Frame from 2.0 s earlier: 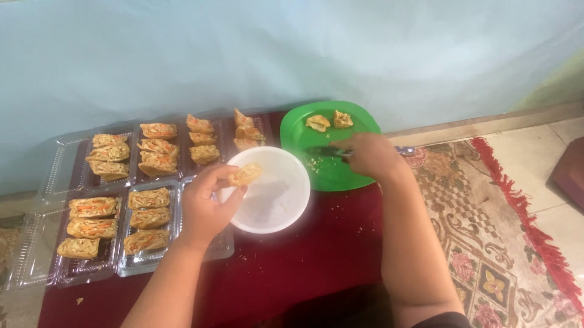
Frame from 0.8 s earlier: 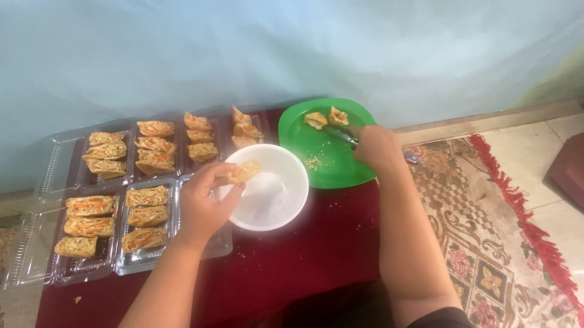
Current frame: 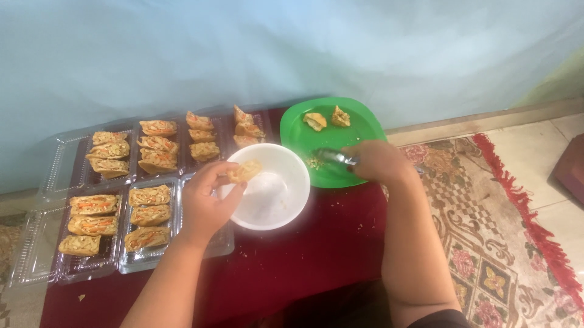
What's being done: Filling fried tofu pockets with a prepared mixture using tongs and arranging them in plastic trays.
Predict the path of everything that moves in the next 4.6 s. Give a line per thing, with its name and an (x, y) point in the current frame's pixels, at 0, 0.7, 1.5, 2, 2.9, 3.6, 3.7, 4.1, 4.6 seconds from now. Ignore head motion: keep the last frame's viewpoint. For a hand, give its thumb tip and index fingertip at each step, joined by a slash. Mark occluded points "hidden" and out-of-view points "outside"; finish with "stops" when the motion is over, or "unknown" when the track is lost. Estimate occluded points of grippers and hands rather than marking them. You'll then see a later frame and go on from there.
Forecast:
metal tongs: (365, 162) (371, 154) (362, 163) (378, 171) (345, 144) stops
fried tofu pocket: (244, 171) (244, 172) (244, 172) (244, 172) (244, 172) (242, 172) (243, 173) (247, 176) (252, 180)
left hand: (245, 184)/(235, 168) (245, 185)/(235, 168) (245, 185)/(236, 168) (244, 184)/(236, 168) (244, 185)/(235, 168) (244, 184)/(235, 168) (244, 184)/(235, 168) (249, 189)/(240, 173) (254, 194)/(247, 177)
right hand: (351, 170)/(343, 162) (357, 162)/(343, 149) (359, 167)/(349, 166) (366, 180)/(352, 171) (324, 162)/(307, 150) (317, 160)/(312, 167) (316, 162)/(315, 167) (316, 165)/(317, 168) (323, 159)/(314, 159)

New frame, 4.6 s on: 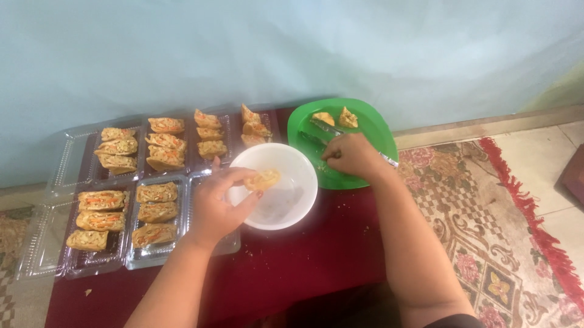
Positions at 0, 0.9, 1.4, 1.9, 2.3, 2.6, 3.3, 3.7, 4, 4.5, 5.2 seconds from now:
right hand: (331, 159)/(321, 159) (270, 180)/(253, 189) (272, 178)/(262, 184) (323, 151)/(307, 151) (329, 173)/(319, 171) (326, 170)/(316, 162) (333, 160)/(318, 137) (281, 167)/(261, 138) (262, 177)/(240, 161) (273, 164)/(268, 144) (262, 171)/(254, 175)

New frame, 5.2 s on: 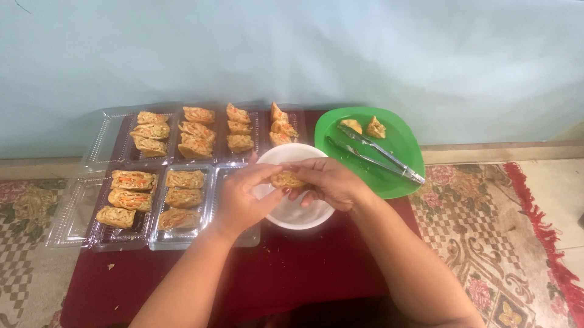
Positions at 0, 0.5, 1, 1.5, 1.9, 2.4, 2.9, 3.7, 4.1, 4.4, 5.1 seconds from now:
fried tofu pocket: (288, 179) (287, 184) (283, 187) (290, 187) (292, 185) (291, 188) (293, 187) (285, 171) (277, 164) (278, 165) (288, 180)
left hand: (286, 192)/(280, 168) (283, 192)/(282, 171) (287, 194)/(286, 172) (287, 196)/(287, 171) (288, 197)/(287, 171) (289, 199)/(289, 172) (287, 197)/(288, 171) (276, 182)/(275, 160) (270, 176)/(270, 159) (271, 177)/(271, 159) (283, 189)/(285, 166)
right hand: (291, 169)/(282, 173) (286, 181)/(279, 171) (285, 185)/(280, 172) (289, 185)/(281, 170) (290, 190)/(283, 166) (289, 187)/(281, 170) (291, 186)/(284, 167) (308, 173)/(301, 161) (310, 186)/(301, 182) (308, 196)/(296, 195) (305, 183)/(297, 179)

